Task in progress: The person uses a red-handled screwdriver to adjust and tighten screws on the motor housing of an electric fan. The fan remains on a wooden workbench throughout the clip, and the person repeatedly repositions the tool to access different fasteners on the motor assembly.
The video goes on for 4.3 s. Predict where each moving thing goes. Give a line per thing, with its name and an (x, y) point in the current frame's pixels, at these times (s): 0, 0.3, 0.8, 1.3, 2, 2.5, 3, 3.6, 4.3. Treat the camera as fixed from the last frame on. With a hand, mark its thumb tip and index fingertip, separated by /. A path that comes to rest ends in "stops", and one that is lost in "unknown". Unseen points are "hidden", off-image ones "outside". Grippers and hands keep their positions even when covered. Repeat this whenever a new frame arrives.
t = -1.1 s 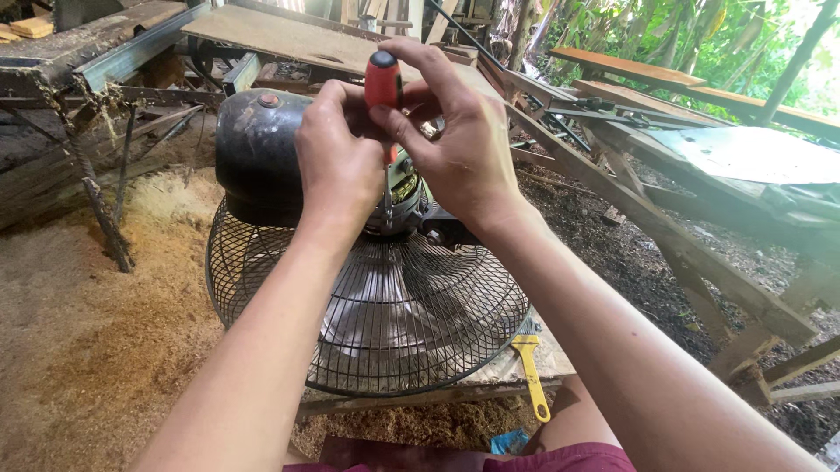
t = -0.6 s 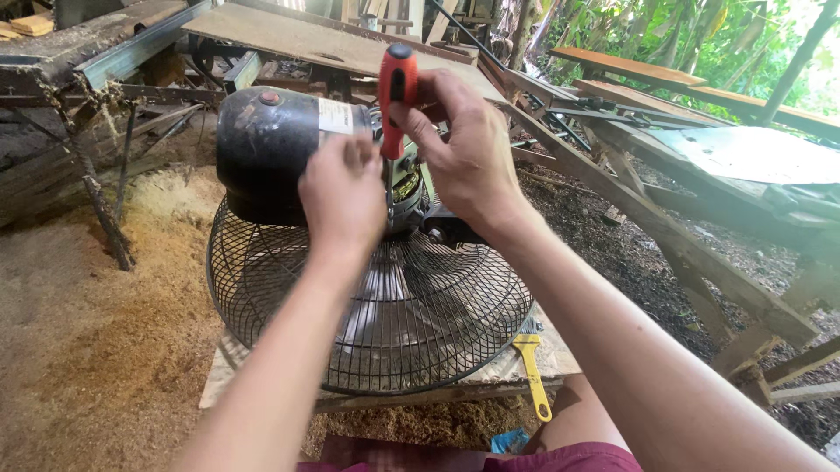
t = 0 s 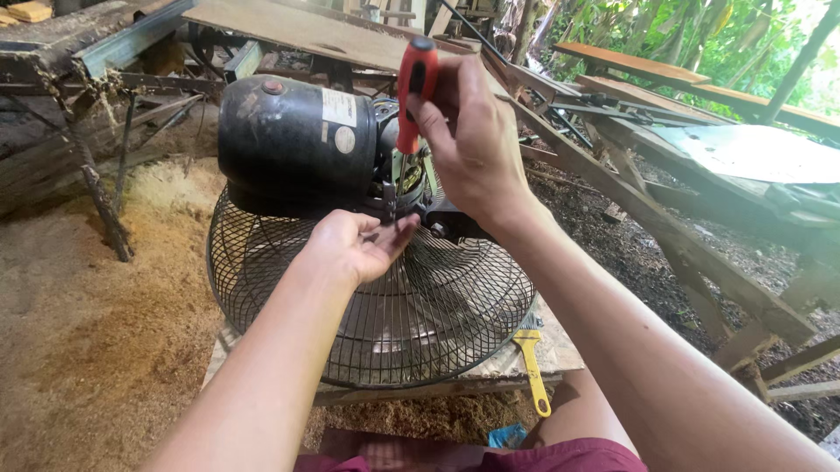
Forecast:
red-handled screwdriver: (411, 118) (402, 113) (406, 117) (401, 119) (389, 113) (394, 118) (388, 115) (394, 113) (398, 113)
left hand: (374, 222)/(393, 223) (376, 223)/(396, 221) (378, 221)/(395, 220) (374, 220)/(398, 219) (409, 74)/(395, 54) (399, 76)/(401, 56) (381, 77)/(397, 49) (413, 74)/(410, 56) (422, 76)/(392, 55)
right hand: (416, 96)/(426, 76) (412, 88)/(422, 68) (415, 93)/(426, 74) (405, 99)/(420, 75) (394, 119)/(404, 97) (382, 132)/(380, 113) (387, 130)/(381, 118) (383, 136)/(383, 126) (396, 133)/(395, 125)

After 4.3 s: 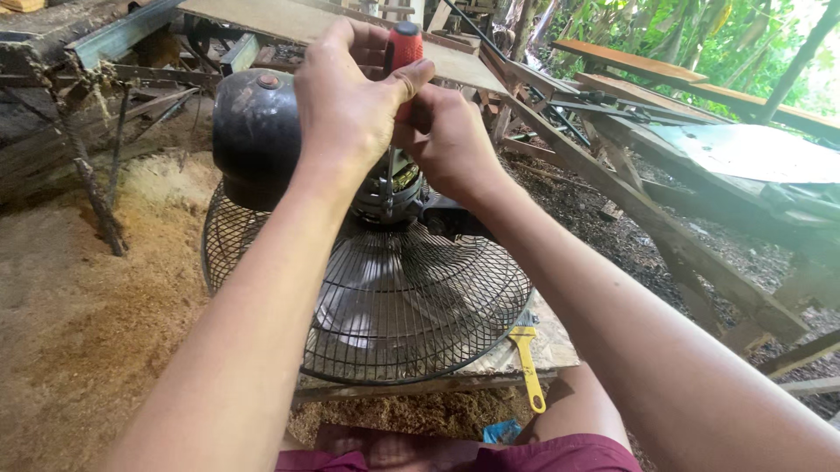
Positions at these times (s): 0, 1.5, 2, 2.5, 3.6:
red-handled screwdriver: (399, 108) (399, 104) (398, 108) (395, 111) (384, 73)
left hand: (423, 70)/(392, 49) (406, 60)/(397, 50) (412, 68)/(401, 50) (407, 71)/(415, 56) (423, 40)/(393, 64)
right hand: (397, 128)/(396, 121) (376, 146)/(380, 123) (383, 135)/(382, 124) (376, 146)/(379, 137) (384, 268)/(393, 241)

